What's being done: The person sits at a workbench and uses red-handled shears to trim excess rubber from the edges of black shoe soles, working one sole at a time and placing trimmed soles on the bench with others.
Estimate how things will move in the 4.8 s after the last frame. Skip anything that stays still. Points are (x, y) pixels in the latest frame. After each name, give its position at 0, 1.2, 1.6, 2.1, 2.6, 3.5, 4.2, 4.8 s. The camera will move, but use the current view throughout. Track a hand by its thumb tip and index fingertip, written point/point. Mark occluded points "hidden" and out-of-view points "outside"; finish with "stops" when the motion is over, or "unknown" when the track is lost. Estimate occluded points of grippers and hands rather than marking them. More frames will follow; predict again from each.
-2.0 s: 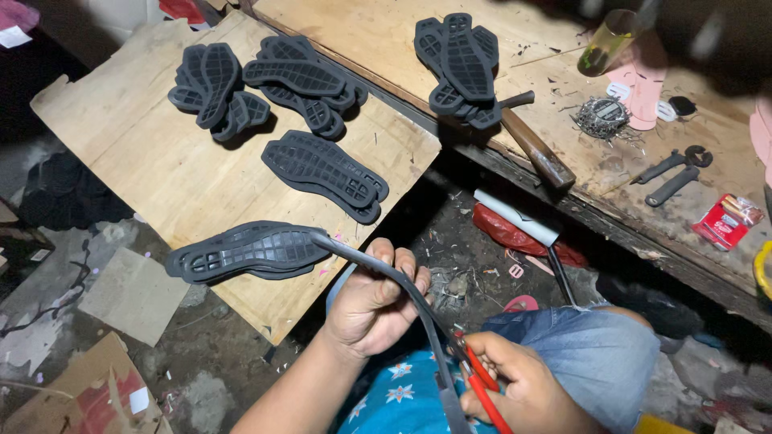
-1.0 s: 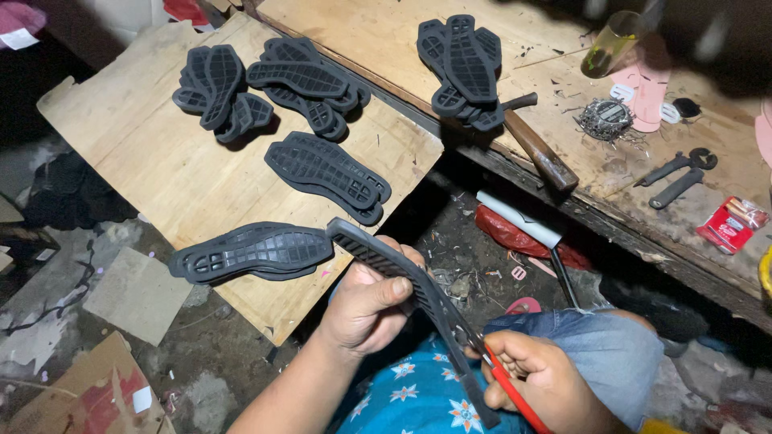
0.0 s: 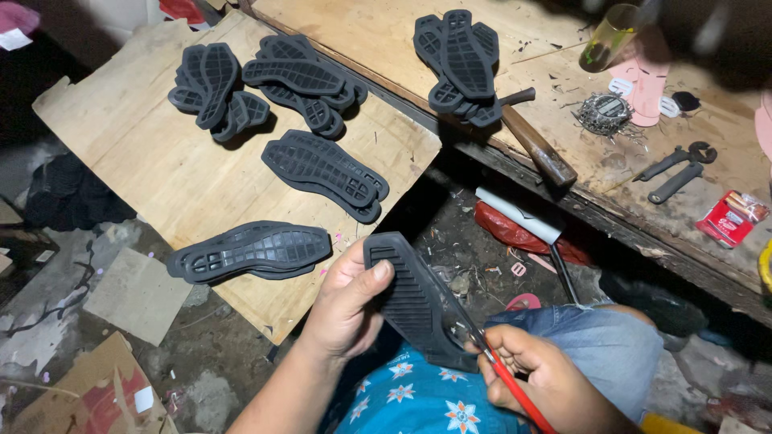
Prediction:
red-handled shears: (481, 342) (487, 331) (495, 334) (502, 336) (511, 342) (520, 351) (526, 324) (485, 357)
black rubber shoe sole: (416, 304) (432, 315) (434, 318) (427, 322) (419, 317) (414, 319) (414, 302) (427, 323)
left hand: (386, 265)/(399, 250) (405, 292)/(418, 277) (408, 295)/(421, 281) (413, 313)/(426, 290) (408, 312)/(423, 291) (413, 328)/(426, 324) (397, 298)/(397, 280) (395, 291)/(400, 273)
right hand: (480, 394)/(469, 351) (481, 379)/(493, 329) (481, 381)/(499, 334) (497, 390)/(515, 351) (509, 398)/(535, 369) (530, 405)/(539, 379) (518, 386)/(535, 340) (497, 410)/(478, 373)

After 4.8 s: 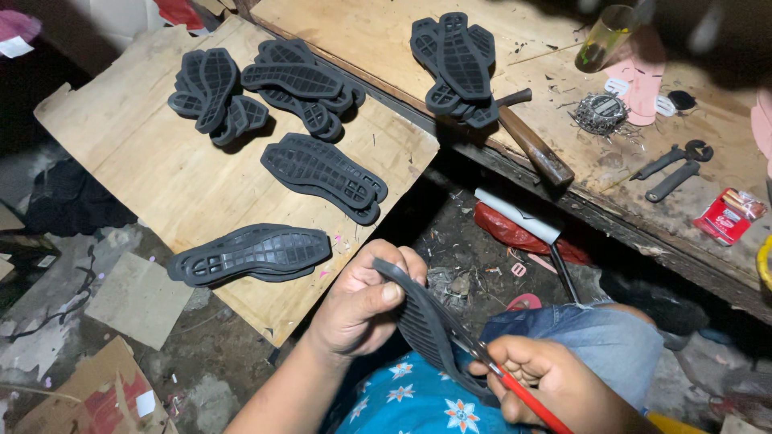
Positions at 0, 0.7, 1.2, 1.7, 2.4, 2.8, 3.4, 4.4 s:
red-handled shears: (485, 357) (493, 353) (512, 331) (528, 333) (532, 332) (504, 338) (498, 358) (503, 359)
black rubber shoe sole: (426, 323) (430, 323) (424, 299) (415, 306) (420, 306) (436, 322) (434, 331) (439, 323)
left hand: (394, 291)/(398, 274) (402, 285)/(406, 265) (406, 289)/(418, 267) (407, 303)/(420, 283) (401, 300)/(404, 279) (400, 301)/(403, 278) (405, 300)/(409, 281) (411, 293)/(412, 267)
right hand: (497, 410)/(478, 373) (502, 381)/(484, 362) (515, 391)/(503, 333) (529, 395)/(554, 343) (532, 393)/(563, 355) (503, 395)/(532, 360) (509, 412)/(487, 378) (513, 405)/(496, 369)

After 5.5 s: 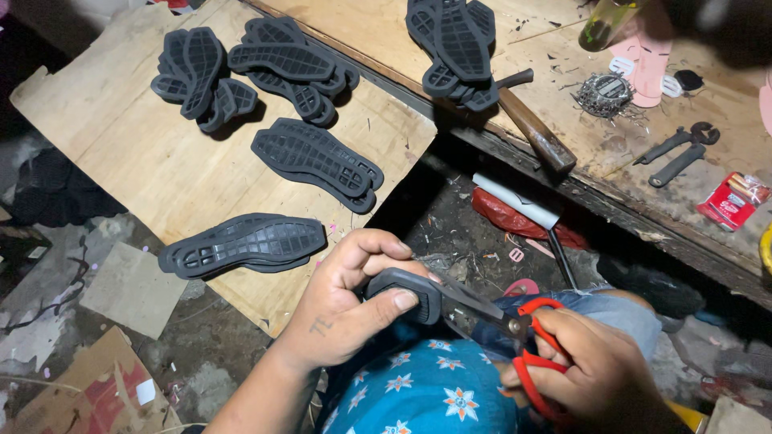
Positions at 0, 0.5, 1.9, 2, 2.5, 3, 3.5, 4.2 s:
red-handled shears: (515, 327) (524, 337) (528, 328) (512, 327) (481, 328) (528, 283) (521, 289) (525, 297)
black rubber shoe sole: (414, 298) (409, 303) (409, 303) (414, 303) (415, 268) (390, 318) (396, 331) (397, 339)
left hand: (407, 298)/(402, 253) (405, 305)/(406, 257) (403, 308)/(400, 295) (402, 309)/(397, 297) (401, 267)/(410, 231) (364, 232)/(432, 216) (373, 252)/(442, 268) (380, 264)/(446, 281)
right hand: (511, 380)/(542, 354) (531, 393)/(557, 359) (527, 383)/(527, 334) (513, 371)/(506, 331) (475, 377)/(490, 330) (528, 333)/(566, 278) (537, 341)/(564, 284) (544, 350)/(567, 294)

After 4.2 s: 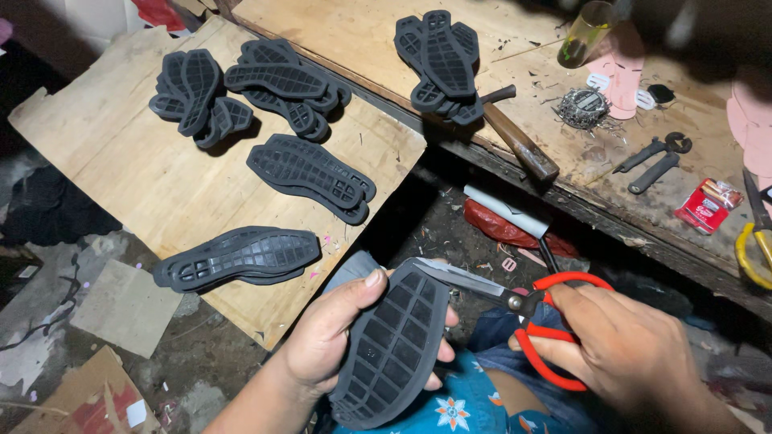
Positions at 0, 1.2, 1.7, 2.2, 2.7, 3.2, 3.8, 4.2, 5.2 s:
red-handled shears: (516, 303) (530, 306) (566, 249) (522, 296) (519, 303) (516, 306) (508, 315) (506, 314) (512, 319)
black rubber shoe sole: (391, 345) (392, 356) (466, 294) (348, 277) (345, 281) (349, 281) (369, 296) (375, 301) (388, 303)
left hand: (373, 271)/(438, 287) (391, 295)/(435, 332) (462, 396)/(459, 389) (374, 294)/(367, 231) (361, 297)/(351, 236) (358, 296)/(352, 232) (380, 317)/(385, 251) (386, 322)/(392, 258) (398, 334)/(411, 255)
right hand: (536, 355)/(556, 298) (542, 365)/(564, 313) (513, 311)/(500, 276) (509, 349)/(539, 283) (522, 352)/(550, 299) (525, 353)/(551, 310) (524, 364)/(544, 311) (524, 365)/(542, 311) (530, 368)/(547, 320)

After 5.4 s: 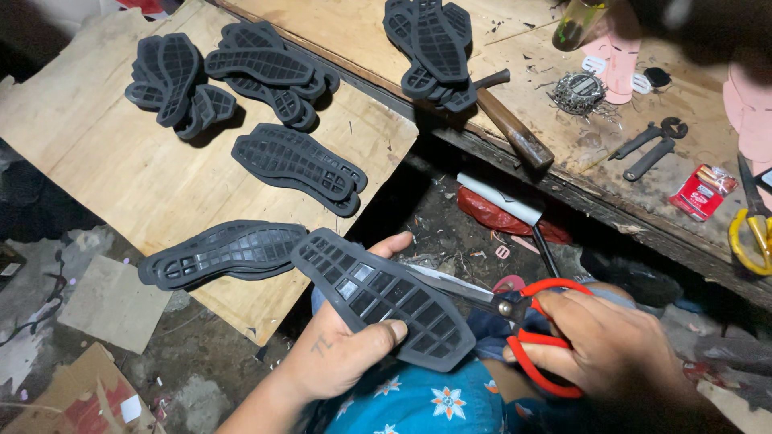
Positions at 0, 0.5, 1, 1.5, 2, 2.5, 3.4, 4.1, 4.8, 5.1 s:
red-handled shears: (505, 309) (504, 315) (502, 310) (565, 256) (512, 272) (501, 292) (500, 294) (498, 292) (508, 293) (515, 294)
black rubber shoe sole: (382, 299) (382, 301) (390, 301) (477, 308) (409, 286) (402, 282) (409, 291) (422, 304) (425, 315) (416, 320)
left hand: (394, 334)/(401, 244) (392, 344)/(409, 248) (406, 340)/(419, 246) (456, 393)/(456, 382) (394, 268)/(407, 245) (385, 271)/(393, 232) (394, 283)/(403, 252) (410, 296)/(423, 265) (416, 308)/(430, 272) (409, 308)/(422, 256)
right hand: (527, 355)/(543, 309) (519, 369)/(536, 318) (509, 372)/(529, 318) (523, 314)/(532, 262) (494, 331)/(520, 266) (506, 337)/(534, 284) (501, 337)/(529, 289) (509, 340)/(536, 290) (510, 339)/(540, 296) (528, 337)/(554, 286)

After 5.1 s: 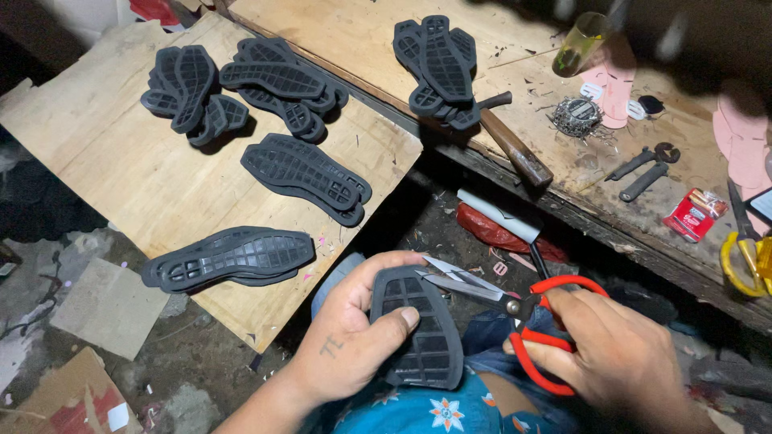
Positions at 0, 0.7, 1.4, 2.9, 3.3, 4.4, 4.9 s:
red-handled shears: (514, 307) (516, 318) (520, 315) (517, 343) (512, 344) (523, 342) (502, 318)
black rubber shoe sole: (417, 328) (409, 336) (408, 341) (314, 301) (388, 297) (305, 267) (461, 351)
left hand: (411, 316)/(425, 266) (402, 322)/(428, 272) (403, 326)/(425, 275) (428, 322)/(416, 287) (425, 314)/(412, 284) (410, 314)/(411, 282) (479, 384)/(479, 291)
right hand: (526, 350)/(552, 301) (529, 363)/(552, 317) (540, 356)/(559, 304) (520, 396)/(567, 372) (518, 394)/(566, 372) (538, 399)/(553, 342) (470, 375)/(473, 322)

